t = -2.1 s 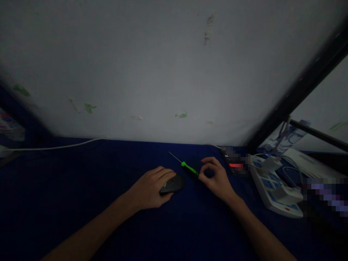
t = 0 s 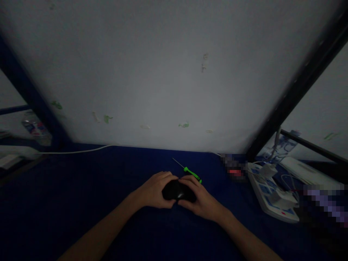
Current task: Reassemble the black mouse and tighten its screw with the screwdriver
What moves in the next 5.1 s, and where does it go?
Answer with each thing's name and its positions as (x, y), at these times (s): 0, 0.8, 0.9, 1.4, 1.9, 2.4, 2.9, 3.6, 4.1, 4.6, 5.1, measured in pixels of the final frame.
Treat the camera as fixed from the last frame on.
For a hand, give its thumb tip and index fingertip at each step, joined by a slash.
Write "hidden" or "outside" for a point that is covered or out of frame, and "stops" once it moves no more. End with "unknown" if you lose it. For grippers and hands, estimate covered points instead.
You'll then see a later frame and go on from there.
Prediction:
black mouse base with yellow circuit board: (176, 196) (177, 197) (177, 198) (181, 198) (179, 191) (180, 193) (184, 198) (178, 196) stops
black mouse top shell: (179, 191) (180, 187) (181, 185) (189, 168) (199, 163) (209, 163) (205, 166) stops
left hand: (172, 201)/(179, 182) (172, 205)/(180, 179) (171, 206)/(179, 179) (167, 206)/(177, 175) (177, 206)/(181, 177) (174, 207)/(182, 179) (180, 216)/(182, 187) (178, 205)/(178, 198) (178, 207)/(181, 203) (178, 204)/(181, 204) (177, 204)/(179, 203)
right hand: (180, 204)/(178, 181) (179, 207)/(177, 185) (180, 207)/(179, 185) (188, 199)/(189, 176) (201, 172)/(204, 163) (206, 165)/(209, 159) (203, 170)/(200, 162) (183, 195)/(179, 195) (183, 193)/(181, 193) stops

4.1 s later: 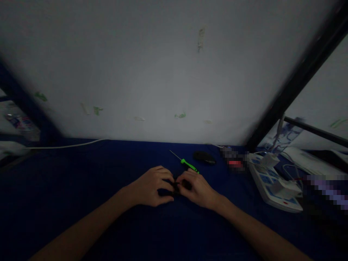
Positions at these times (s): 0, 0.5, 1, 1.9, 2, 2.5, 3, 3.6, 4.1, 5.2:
black mouse base with yellow circuit board: (174, 190) (172, 188) (175, 190) (181, 191) (182, 192) (183, 187) (181, 187) (178, 183) stops
small black scroll wheel: hidden hidden hidden (179, 184) (180, 183) (190, 169) (194, 164) (199, 163) (203, 164) (202, 164)
left hand: (174, 200)/(177, 196) (174, 197)/(177, 196) (173, 197)/(175, 196) (176, 201)/(177, 199) (176, 201)/(178, 198) (173, 197)/(174, 193) (177, 201)/(182, 174) (171, 195)/(178, 172) (169, 201)/(174, 173) (171, 202)/(174, 169)
right hand: (179, 186)/(177, 186) (180, 186)/(178, 185) (179, 187)/(178, 187) (183, 182)/(178, 185) (183, 181)/(178, 184) (193, 165)/(185, 167) (194, 163)/(190, 161) (199, 167)/(195, 160) (204, 164)/(201, 160) (203, 166)/(200, 163)

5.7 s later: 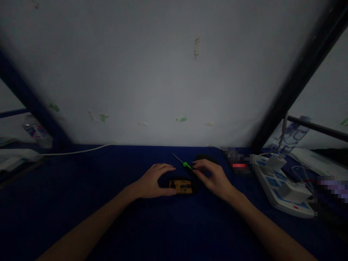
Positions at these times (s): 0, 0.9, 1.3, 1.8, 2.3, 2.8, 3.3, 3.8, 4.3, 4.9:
small black scroll wheel: (193, 167) (181, 182) (181, 184) (182, 187) (179, 188) (178, 183) (178, 182) (176, 182) (173, 185) (173, 186)
left hand: (175, 194)/(177, 170) (179, 186)/(181, 184) (177, 188)/(182, 185) (179, 190)/(184, 189) (176, 191)/(178, 189) (175, 187)/(177, 186) (175, 187)/(180, 180) (172, 184)/(173, 185) (170, 188)/(171, 187) (171, 187)/(172, 189)
right hand: (195, 171)/(194, 169) (186, 188)/(182, 181) (187, 186)/(182, 184) (190, 186)/(182, 187) (184, 187)/(178, 186) (181, 188)/(179, 188) (181, 185)/(179, 186) (179, 186)/(177, 184) (177, 192)/(173, 186) (175, 198)/(172, 190)

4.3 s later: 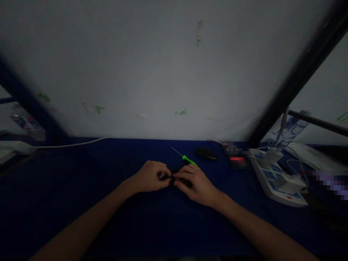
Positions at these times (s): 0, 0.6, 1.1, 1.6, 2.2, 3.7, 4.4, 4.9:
black mouse top shell: (206, 154) (206, 154) (206, 154) (206, 154) (206, 154) (190, 180) (188, 182) (187, 181)
left hand: (169, 180)/(170, 179) (169, 179)/(171, 181) (169, 178)/(169, 180) (168, 176)/(168, 180) (168, 178)/(169, 180) (176, 196)/(176, 177) stops
right hand: (176, 184)/(172, 179) (174, 190)/(171, 182) (174, 189)/(172, 179) (174, 189)/(171, 180) (173, 189)/(171, 180) (186, 191)/(182, 177) (184, 194)/(181, 180) (183, 194)/(181, 179)

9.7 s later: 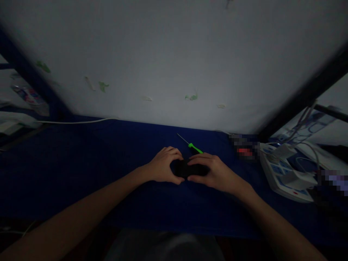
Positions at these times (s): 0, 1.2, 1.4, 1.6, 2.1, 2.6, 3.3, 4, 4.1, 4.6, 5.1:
black mouse top shell: (193, 169) (195, 168) (195, 169) (195, 170) (200, 166) (194, 169) stops
right hand: (189, 179)/(187, 167) (191, 177)/(186, 164) (191, 179)/(186, 166) (191, 179)/(186, 166) (195, 174)/(192, 162) (191, 179)/(184, 166) (191, 180)/(184, 168) (188, 179)/(184, 166) stops

